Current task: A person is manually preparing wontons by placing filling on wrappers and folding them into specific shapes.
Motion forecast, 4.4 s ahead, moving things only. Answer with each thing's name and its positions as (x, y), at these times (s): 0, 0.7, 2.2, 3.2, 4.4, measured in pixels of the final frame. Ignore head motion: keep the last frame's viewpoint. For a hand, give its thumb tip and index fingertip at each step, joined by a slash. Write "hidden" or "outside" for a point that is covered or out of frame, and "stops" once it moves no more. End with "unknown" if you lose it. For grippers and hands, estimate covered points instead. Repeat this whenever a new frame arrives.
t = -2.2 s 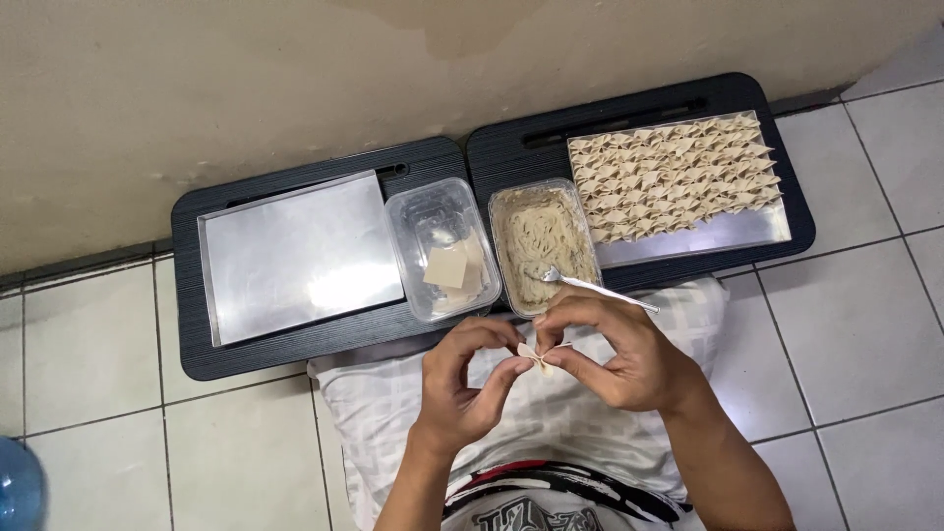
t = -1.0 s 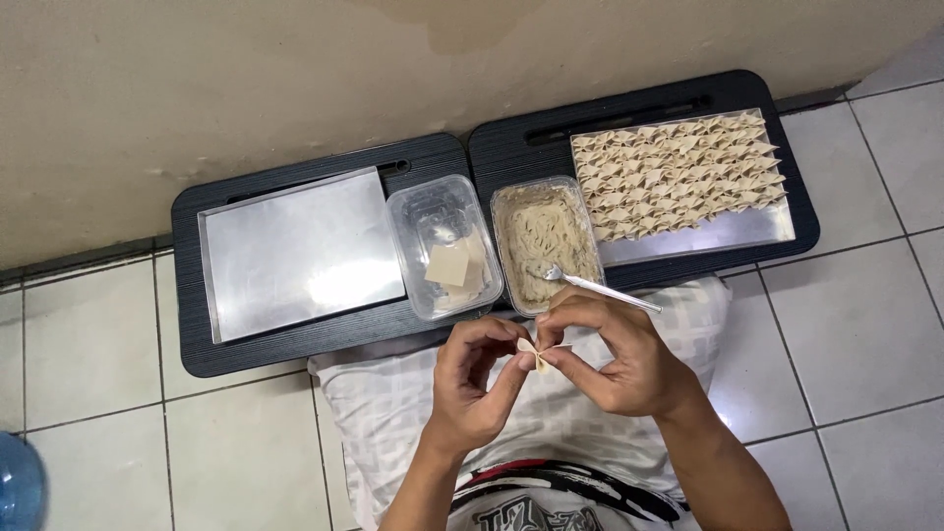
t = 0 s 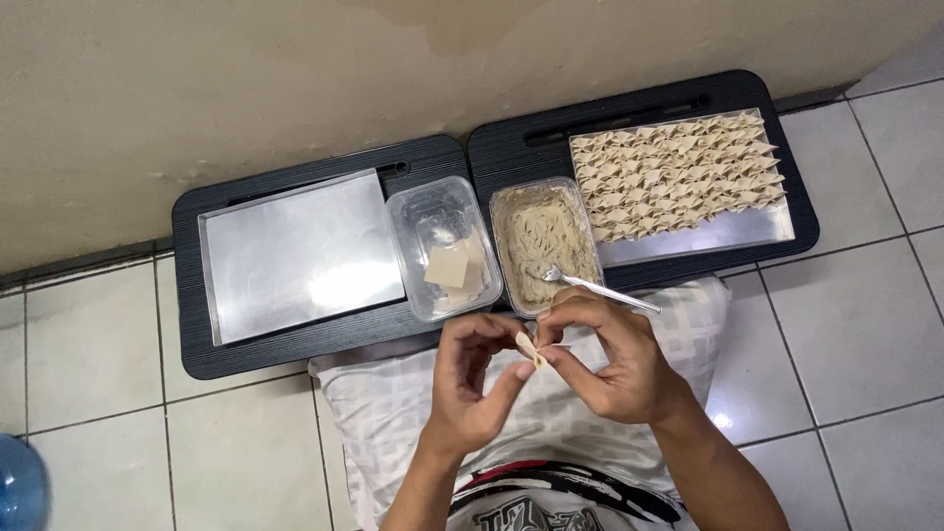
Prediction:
folded wonton: (533, 351) (526, 345) (519, 329) (507, 329) (505, 325)
left hand: (530, 374)/(502, 336) (533, 361)/(528, 353) (515, 349)/(491, 332) (518, 340)/(498, 336) (516, 337)/(498, 333)
right hand: (546, 354)/(543, 324) (540, 351)/(546, 321) (546, 347)/(557, 322) (534, 348)/(540, 332) (537, 338)/(546, 310)

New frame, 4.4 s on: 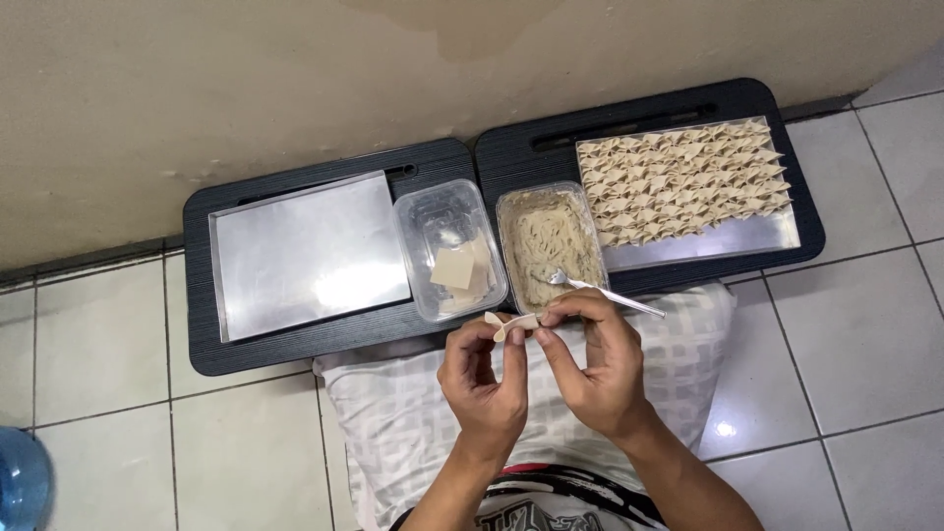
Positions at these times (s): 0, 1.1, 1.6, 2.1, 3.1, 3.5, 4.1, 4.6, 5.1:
folded wonton: (510, 324) (506, 321) (501, 323) (504, 334) (505, 334) (505, 337) (512, 351) stops
left hand: (521, 338)/(503, 333) (515, 337)/(501, 324) (514, 340)/(500, 325) (515, 347)/(499, 338) (507, 348)/(498, 336) (507, 350)/(497, 340) (515, 363)/(506, 352) stops
right hand: (541, 338)/(551, 311) (530, 333)/(536, 313) (528, 347)/(515, 342) (527, 345)/(523, 328) (541, 346)/(523, 334) (529, 349)/(527, 332) (539, 353)/(532, 359) (535, 361)/(538, 321) (526, 367)/(537, 332)

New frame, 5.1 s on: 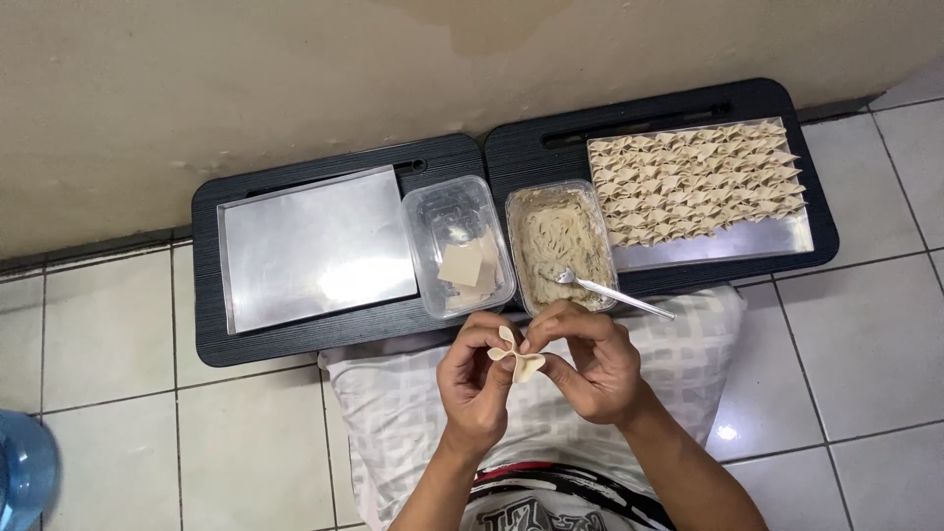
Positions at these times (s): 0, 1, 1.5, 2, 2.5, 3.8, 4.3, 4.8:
folded wonton: (518, 354) (527, 363) (529, 367) (531, 368) (534, 370) (539, 377) (543, 380) (541, 372)
left hand: (519, 359)/(514, 347) (520, 362)/(520, 357) (522, 370)/(522, 362) (523, 374)/(521, 358) (530, 373)/(525, 365) (530, 382)/(527, 373) (530, 383)/(512, 359) (531, 379)/(513, 359)
right hand: (533, 366)/(546, 331) (546, 370)/(553, 319) (542, 371)/(561, 328) (541, 372)/(565, 338) (543, 374)/(572, 340) stops

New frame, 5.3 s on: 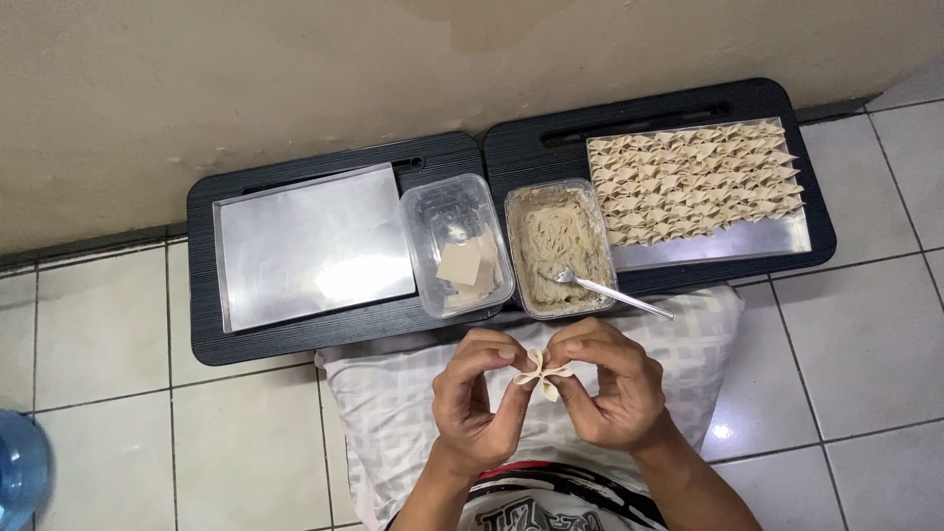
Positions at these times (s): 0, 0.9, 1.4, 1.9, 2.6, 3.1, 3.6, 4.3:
folded wonton: (540, 373) (536, 344) (535, 337) (572, 336) (738, 228) (749, 215) (762, 210) (754, 210)
left hand: (528, 382)/(510, 358) (519, 352)/(509, 316) (520, 344)/(522, 325) (531, 339)/(528, 309) (553, 331)/(558, 324) (568, 327)/(574, 319) (576, 324)/(581, 318) (578, 325)/(583, 318)
right hand: (552, 374)/(573, 348) (555, 343)/(549, 337) (551, 341)/(547, 332) (581, 339)/(578, 330) (721, 237)/(721, 226) (725, 227)/(724, 216) (732, 226)/(733, 210) (724, 231)/(726, 213)

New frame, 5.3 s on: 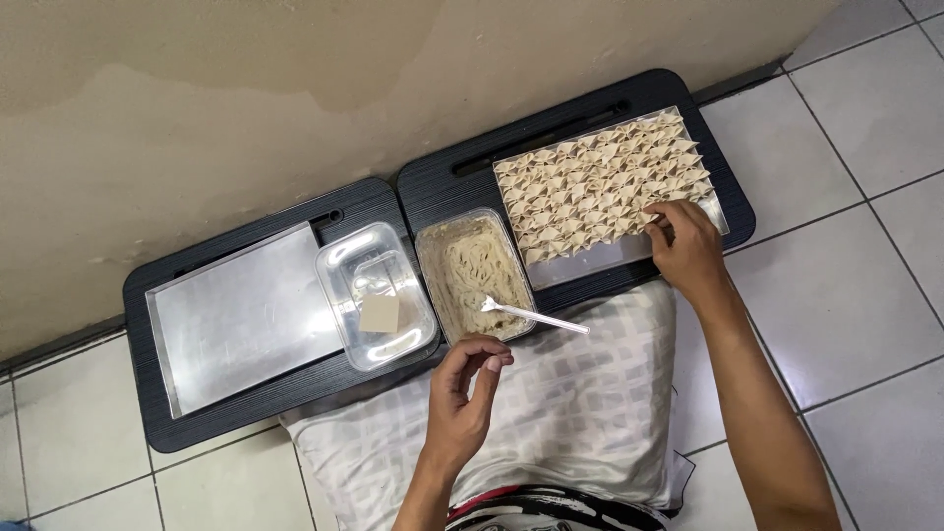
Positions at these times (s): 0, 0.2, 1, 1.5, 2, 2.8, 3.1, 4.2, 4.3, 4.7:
square wonton wrapper: (379, 313) (379, 313) (379, 313) (379, 313) (389, 319) (372, 352) (381, 352) (398, 348) stops
metal fork: (528, 314) (528, 314) (528, 314) (528, 314) (528, 314) (528, 314) (528, 314) (516, 303) (513, 303) (505, 298)
left hand: (499, 364)/(505, 354) (499, 364)/(505, 355) (441, 352)/(444, 341) (410, 345)/(402, 324) (408, 347)/(404, 325) (401, 339)/(432, 344) (420, 338)/(439, 343) (417, 342)/(435, 333) stops
right hand: (654, 230)/(649, 211) (657, 235)/(654, 208) (580, 304)/(577, 289) (440, 335)/(421, 304) (439, 322)/(420, 298) (429, 329)/(414, 328) (436, 343)/(421, 345) (539, 304)/(542, 294) (536, 303)/(538, 297) (536, 303)/(524, 298)

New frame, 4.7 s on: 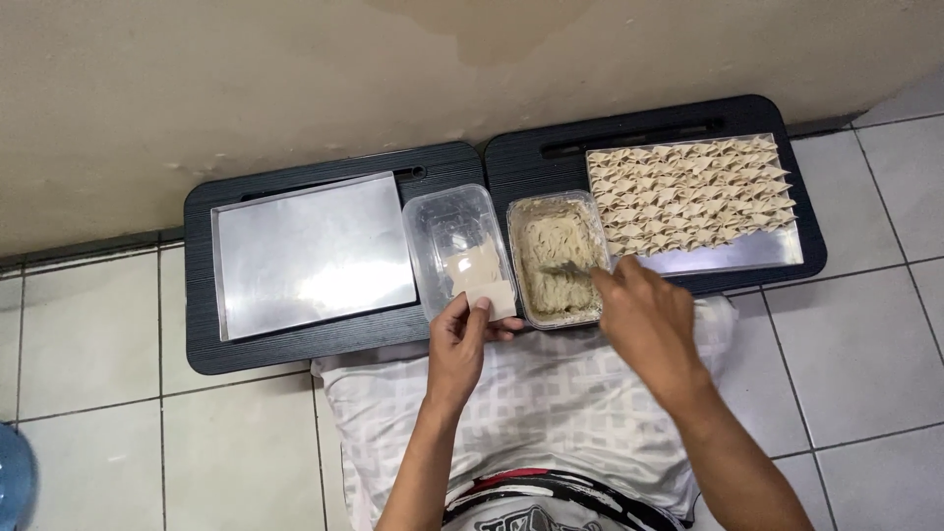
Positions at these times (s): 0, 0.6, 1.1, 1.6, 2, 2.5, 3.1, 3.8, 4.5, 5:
metal fork: (588, 274) (583, 246) (595, 247) (592, 258) (589, 256) (591, 277) (589, 269) (600, 270) (598, 261) (600, 273)
left hand: (485, 300)/(504, 299) (484, 300)/(504, 304) (487, 304)/(507, 305) (488, 304)/(509, 306) (491, 304)/(509, 307) (488, 304)/(507, 308) (493, 306)/(512, 306) (495, 306)/(513, 312) (494, 304)/(511, 317) (495, 307)/(513, 322)
right hand: (607, 288)/(592, 282) (613, 268)/(589, 253) (628, 268)/(602, 257) (625, 273)/(606, 269) (621, 270)/(597, 261) (627, 287)/(602, 285) (621, 281)/(596, 277) (632, 281)/(616, 278) (629, 279)/(608, 271) (628, 279)/(615, 282)

